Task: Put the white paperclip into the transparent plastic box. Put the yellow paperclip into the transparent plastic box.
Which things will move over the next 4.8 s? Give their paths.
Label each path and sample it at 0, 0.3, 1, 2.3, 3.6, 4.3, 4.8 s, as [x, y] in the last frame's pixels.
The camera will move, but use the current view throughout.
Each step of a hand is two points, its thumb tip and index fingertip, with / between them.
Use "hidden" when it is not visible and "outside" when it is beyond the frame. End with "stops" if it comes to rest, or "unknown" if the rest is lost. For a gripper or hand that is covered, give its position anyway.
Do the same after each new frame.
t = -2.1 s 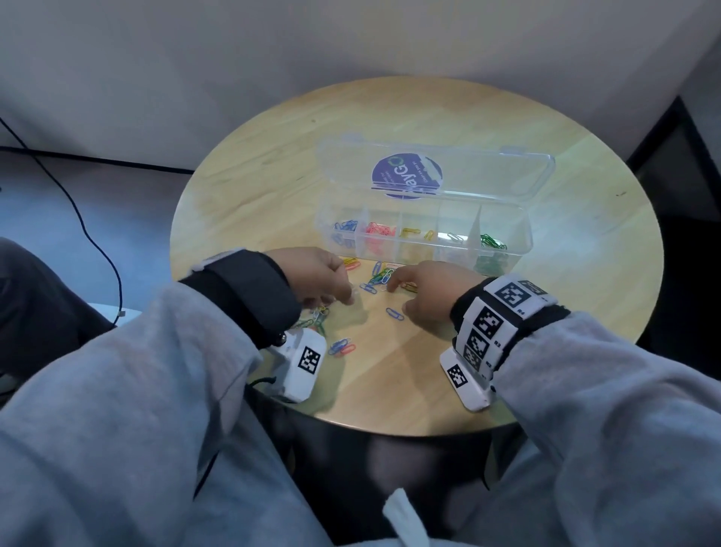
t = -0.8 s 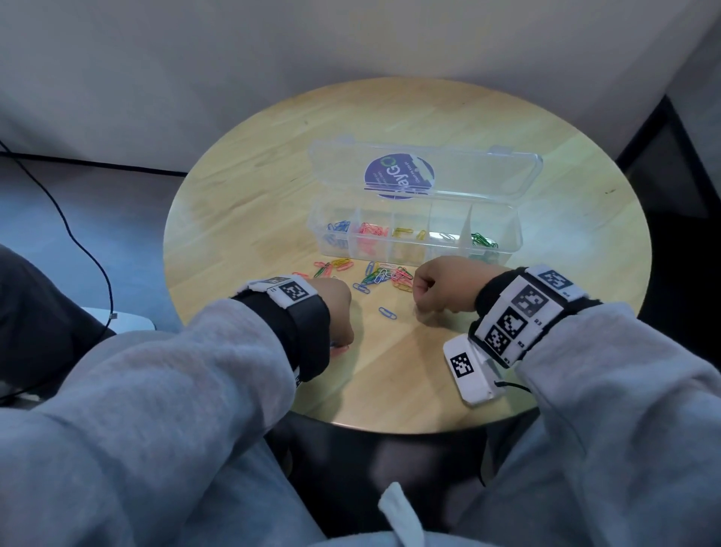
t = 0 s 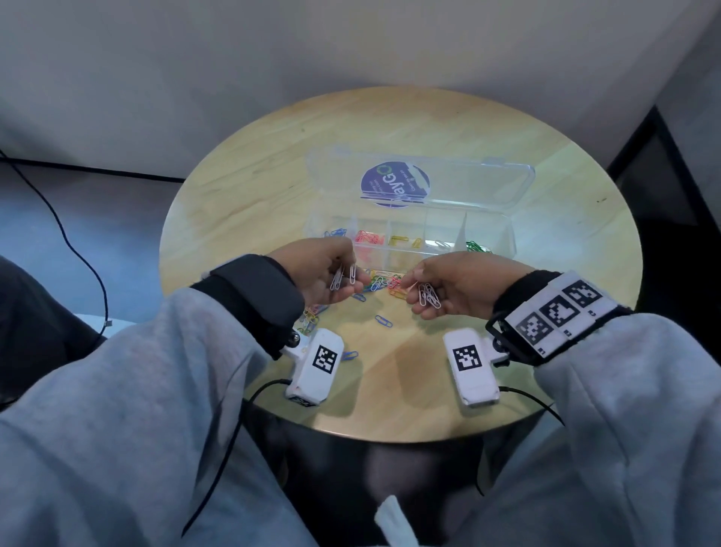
bunch of white paperclips: [342, 277] [377, 242] hidden hidden hidden hidden hidden
bunch of white paperclips: [428, 295] [461, 249] [446, 246] [446, 246] hidden hidden hidden
left hand: [348, 263]/[353, 266] [388, 226]/[395, 231] [451, 168]/[459, 194] [394, 297]/[398, 298] [297, 269]/[297, 274] [302, 311]/[315, 308] [307, 270]/[293, 265]
right hand: [414, 276]/[404, 286] [468, 223]/[450, 227] [474, 184]/[450, 205] [441, 303]/[426, 301] [423, 314]/[411, 312] [346, 281]/[338, 273] [350, 280]/[345, 278]

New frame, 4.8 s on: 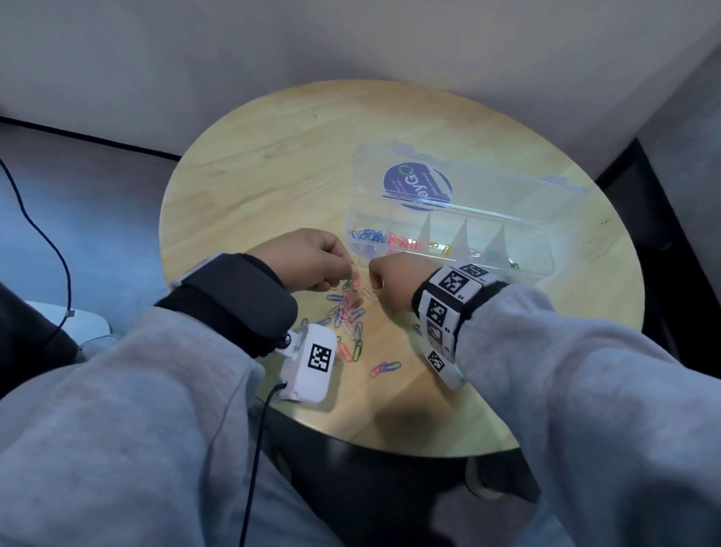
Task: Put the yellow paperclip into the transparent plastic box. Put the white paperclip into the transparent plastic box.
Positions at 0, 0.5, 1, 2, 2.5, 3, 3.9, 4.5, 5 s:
bunch of yellow paperclips: hidden [315, 275] [313, 267] [330, 278] [342, 274] [377, 271] hidden hidden hidden
bunch of yellow paperclips: hidden hidden [454, 305] hidden hidden [418, 313] [475, 234] [455, 242] [439, 248]
left hand: [354, 275]/[346, 269] [335, 262]/[351, 267] [323, 240]/[346, 245] [363, 257]/[367, 263] [368, 242]/[375, 255] [393, 219]/[406, 244] [344, 278]/[339, 277] [330, 307]/[336, 301] [328, 312]/[330, 314]
right hand: [386, 286]/[377, 282] [394, 304]/[399, 303] [434, 288]/[427, 292] [420, 294]/[410, 298] [417, 312]/[421, 314] [405, 303]/[392, 300] [464, 220]/[459, 222] [396, 266]/[392, 271] [377, 294]/[368, 291]

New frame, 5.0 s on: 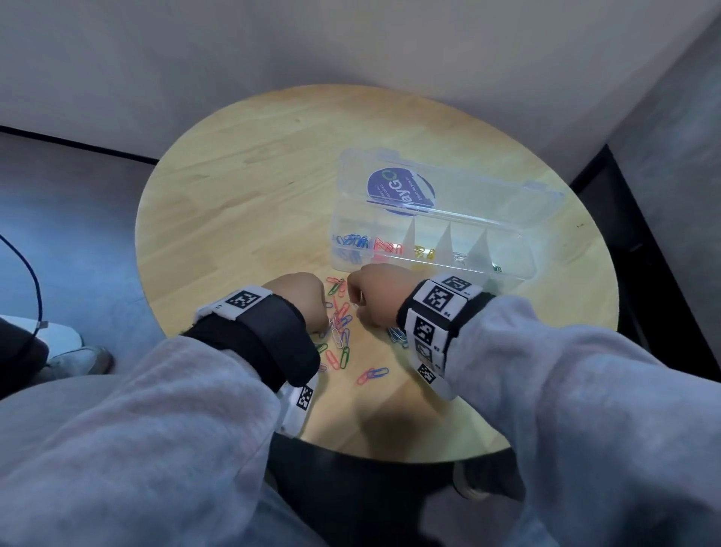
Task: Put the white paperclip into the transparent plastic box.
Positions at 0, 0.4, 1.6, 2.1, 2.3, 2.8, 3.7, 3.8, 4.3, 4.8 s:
bunch of white paperclips: hidden hidden hidden hidden [295, 308] hidden hidden hidden [284, 278] [284, 285]
bunch of white paperclips: hidden hidden hidden [403, 319] [394, 322] [377, 325] [347, 330] [355, 330] hidden hidden
left hand: [314, 320]/[317, 321] [319, 315]/[316, 313] [338, 323]/[327, 316] [331, 309]/[325, 312] [309, 299]/[308, 296] [297, 333]/[310, 325] [322, 303]/[314, 306] [309, 280]/[305, 285] [298, 267]/[297, 267] [304, 277]/[298, 272]
right hand: [363, 300]/[355, 297] [361, 312]/[357, 313] [394, 336]/[409, 331] [400, 307]/[405, 317] [385, 310]/[382, 314] [332, 345]/[342, 337] [358, 339]/[342, 337] [362, 334]/[346, 335] [316, 377]/[318, 359] [346, 357]/[338, 364]

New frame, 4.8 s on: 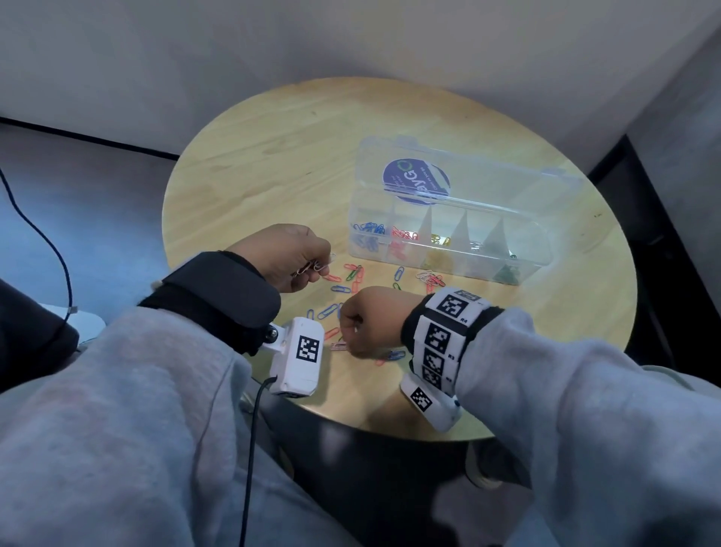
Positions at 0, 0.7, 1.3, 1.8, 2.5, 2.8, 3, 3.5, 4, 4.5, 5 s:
bunch of white paperclips: [306, 268] [318, 249] [356, 258] [363, 263] [373, 270] [376, 268] [382, 267] [380, 274] [377, 281] [394, 266] [416, 263]
bunch of white paperclips: hidden hidden hidden [477, 299] [474, 294] [472, 293] [472, 291] [468, 297] [465, 302] [462, 307] [423, 298]
left hand: [325, 261]/[320, 256] [325, 239]/[327, 240] [369, 247]/[379, 253] [404, 248]/[388, 252] [388, 263]/[389, 251] [390, 262]/[398, 253] [397, 255]/[410, 257] [404, 271]/[396, 268] [395, 272]/[404, 270] [409, 250]/[422, 260] [431, 241]/[445, 244]
right hand: [364, 339]/[357, 346] [356, 344]/[351, 352] [374, 322]/[379, 322] [461, 288]/[441, 288] [438, 286]/[431, 292] [435, 294]/[436, 300] [456, 281]/[459, 280] [456, 297]/[446, 294] [449, 319]/[454, 315] [442, 301]/[440, 290] [428, 294]/[400, 287]

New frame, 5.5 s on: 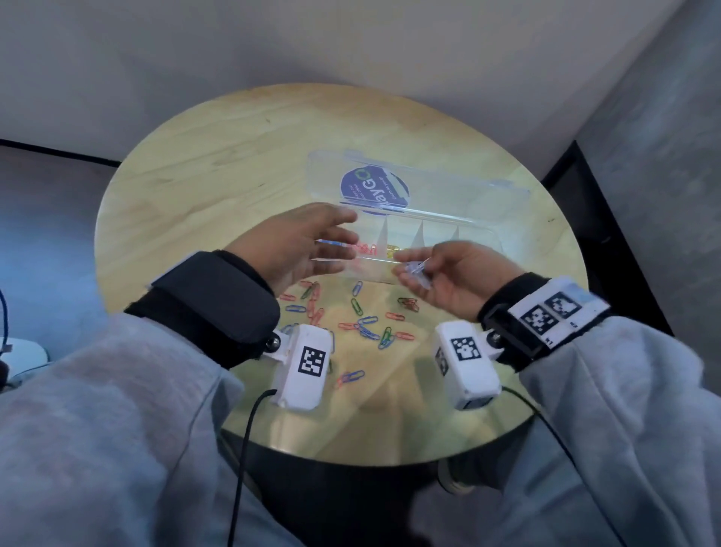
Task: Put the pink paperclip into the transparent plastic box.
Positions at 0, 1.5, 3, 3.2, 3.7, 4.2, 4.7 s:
bunch of white paperclips: [418, 272] [433, 257] [433, 257] [433, 257] hidden hidden hidden
left hand: [352, 214]/[359, 220] [284, 307]/[285, 311] [307, 298]/[302, 302] [307, 298]/[299, 301] [284, 274]/[319, 258] [303, 303]/[286, 308] [322, 323]/[307, 316]
right hand: [423, 271]/[399, 257] [410, 317]/[408, 312] [384, 330]/[394, 330] [395, 332]/[400, 329] [389, 304]/[374, 309] [338, 303]/[339, 298] [366, 306]/[349, 298]

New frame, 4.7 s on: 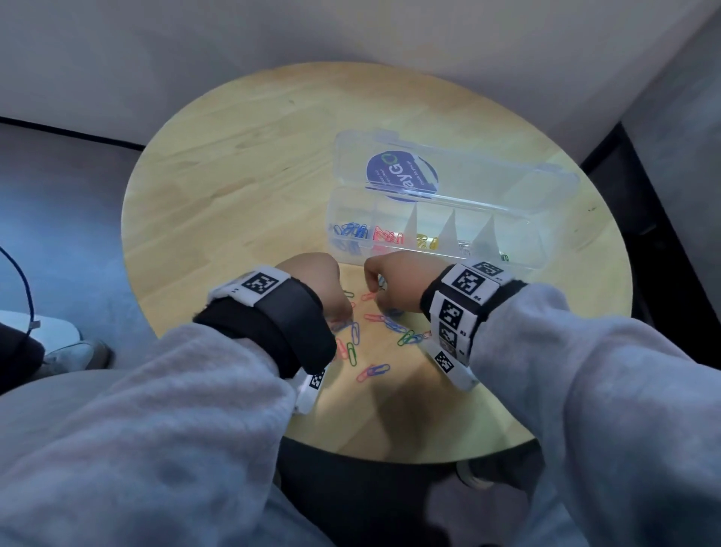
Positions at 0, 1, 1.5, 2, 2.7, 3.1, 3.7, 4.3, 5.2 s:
bunch of pink paperclips: hidden [394, 309] [418, 317] hidden hidden [461, 314] hidden hidden hidden
left hand: [348, 314]/[332, 305] [349, 316]/[338, 308] [343, 315]/[339, 308] [347, 321]/[340, 317] [327, 270]/[327, 260] [338, 288]/[326, 293] [327, 332]/[334, 322] [319, 300]/[314, 297] [304, 356]/[300, 343]
right hand: [393, 298]/[376, 288] [405, 316]/[394, 308] [393, 308]/[391, 308] [384, 316]/[382, 317] [390, 321]/[398, 321] [449, 303]/[431, 305] [428, 339]/[432, 330] [427, 339]/[436, 332] [360, 381]/[358, 365]

